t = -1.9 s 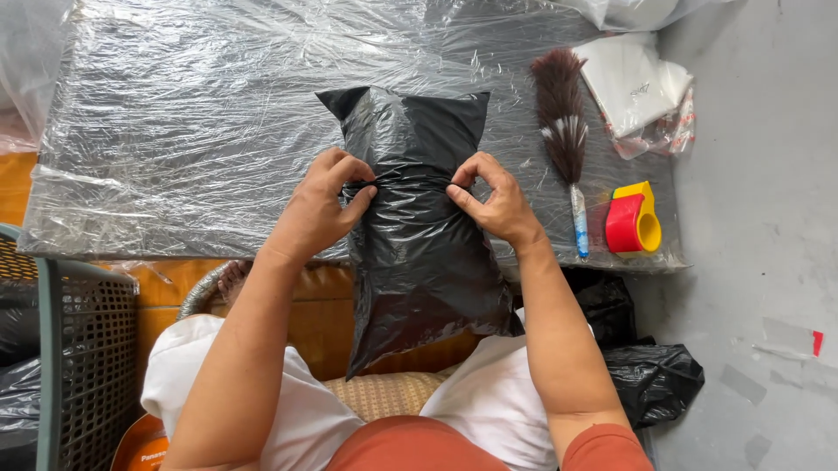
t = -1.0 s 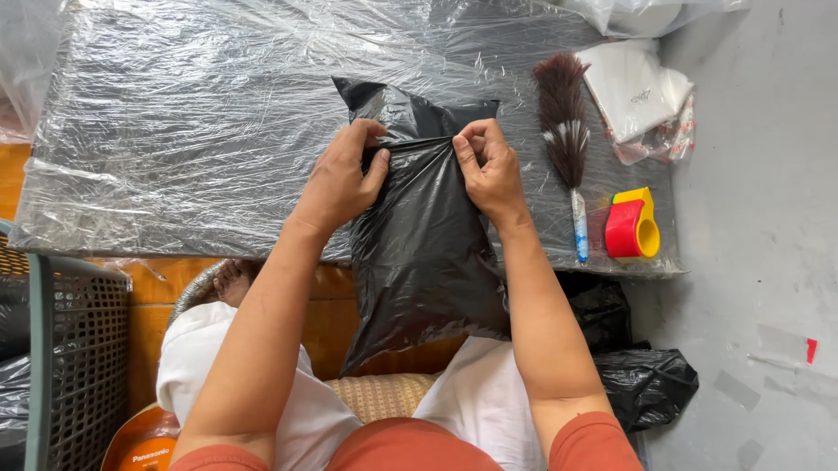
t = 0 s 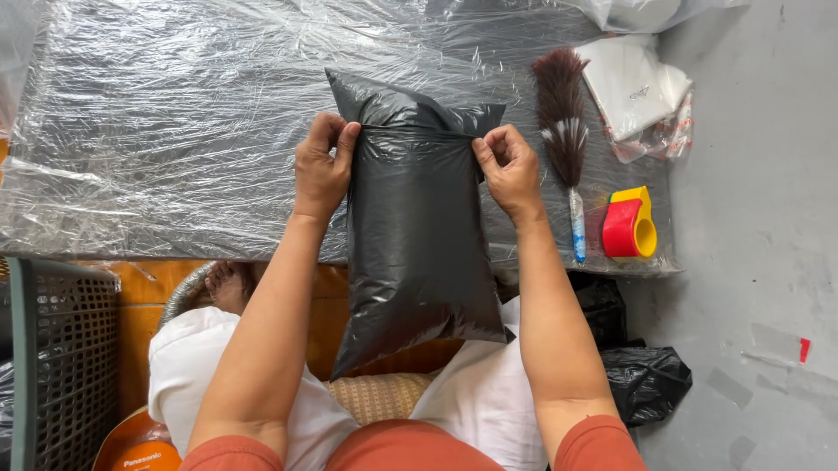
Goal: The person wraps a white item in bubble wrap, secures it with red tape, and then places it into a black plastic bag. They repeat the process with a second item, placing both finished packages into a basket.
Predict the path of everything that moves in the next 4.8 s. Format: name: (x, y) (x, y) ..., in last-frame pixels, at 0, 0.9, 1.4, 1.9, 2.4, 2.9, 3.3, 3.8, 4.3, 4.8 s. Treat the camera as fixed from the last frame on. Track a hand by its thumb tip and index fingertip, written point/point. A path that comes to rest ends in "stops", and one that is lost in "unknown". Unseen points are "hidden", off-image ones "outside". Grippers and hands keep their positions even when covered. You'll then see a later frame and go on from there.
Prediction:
black plastic bag package: (416, 222) (413, 227) (408, 228) (401, 228) (358, 216) (350, 222) (339, 220) (334, 224) (332, 228) (328, 229)
left hand: (351, 126)/(347, 136) (343, 128)/(338, 152) (339, 131)/(337, 159) (369, 127)/(353, 112) (349, 144)/(330, 114) (361, 157)/(361, 150) (349, 158)/(346, 151) (345, 162)/(340, 153) (343, 164)/(337, 149) (344, 150)/(332, 150)
right hand: (476, 140)/(483, 148) (480, 140)/(480, 147) (475, 136)/(479, 154) (455, 122)/(449, 133) (435, 158)/(428, 153) (408, 190)/(401, 170) (401, 185)/(398, 171) (409, 161)/(406, 152) (394, 162)/(383, 150) (393, 151)/(383, 138)

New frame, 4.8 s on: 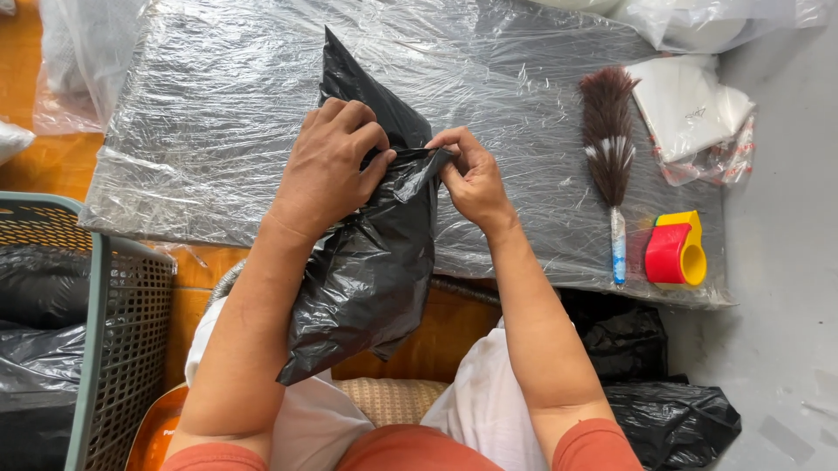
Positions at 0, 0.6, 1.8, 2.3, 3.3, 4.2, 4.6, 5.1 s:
black plastic bag package: (369, 228) (365, 227) (373, 241) (402, 244) (389, 243) stops
left hand: (390, 154)/(380, 154) (369, 120)/(354, 126) (332, 144)/(319, 152) (363, 164)/(352, 153) (373, 166)/(368, 137) (374, 157)/(349, 146) (371, 152)/(343, 142) (353, 129)/(340, 140)
right hand: (436, 158)/(428, 145) (431, 161)/(432, 160) (459, 144)/(462, 149) (474, 133)/(478, 145) (463, 162)/(464, 156) (462, 156)/(491, 127) (458, 158)/(488, 139) (431, 179)/(451, 168)

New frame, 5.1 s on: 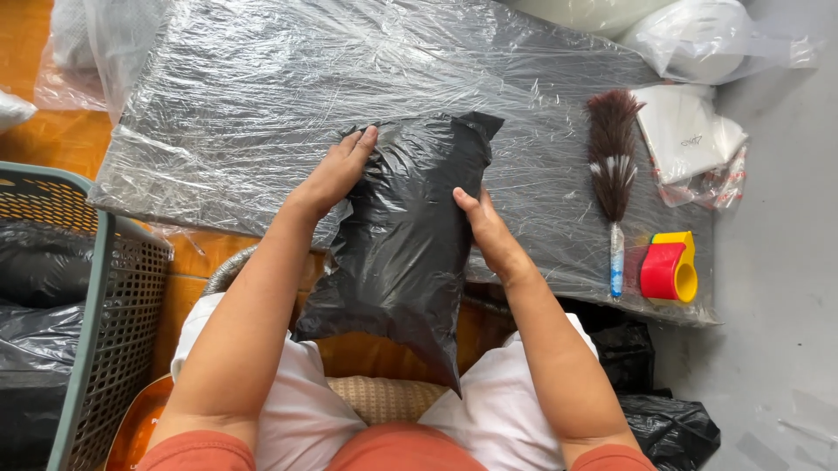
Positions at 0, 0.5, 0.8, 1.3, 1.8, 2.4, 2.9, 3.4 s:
black plastic bag package: (403, 235) (416, 235) (434, 239) (454, 227) (207, 166) outside outside (2, 248)
left hand: (380, 125)/(361, 135) (398, 146)/(365, 145) (387, 136)/(361, 147) (371, 169)/(349, 166) (2, 128)/(43, 124) outside outside outside
right hand: (450, 179)/(466, 171) (482, 190)/(468, 185) (493, 186)/(465, 190) (515, 187)/(475, 184) (446, 205)/(452, 170) (405, 246)/(416, 206) stops

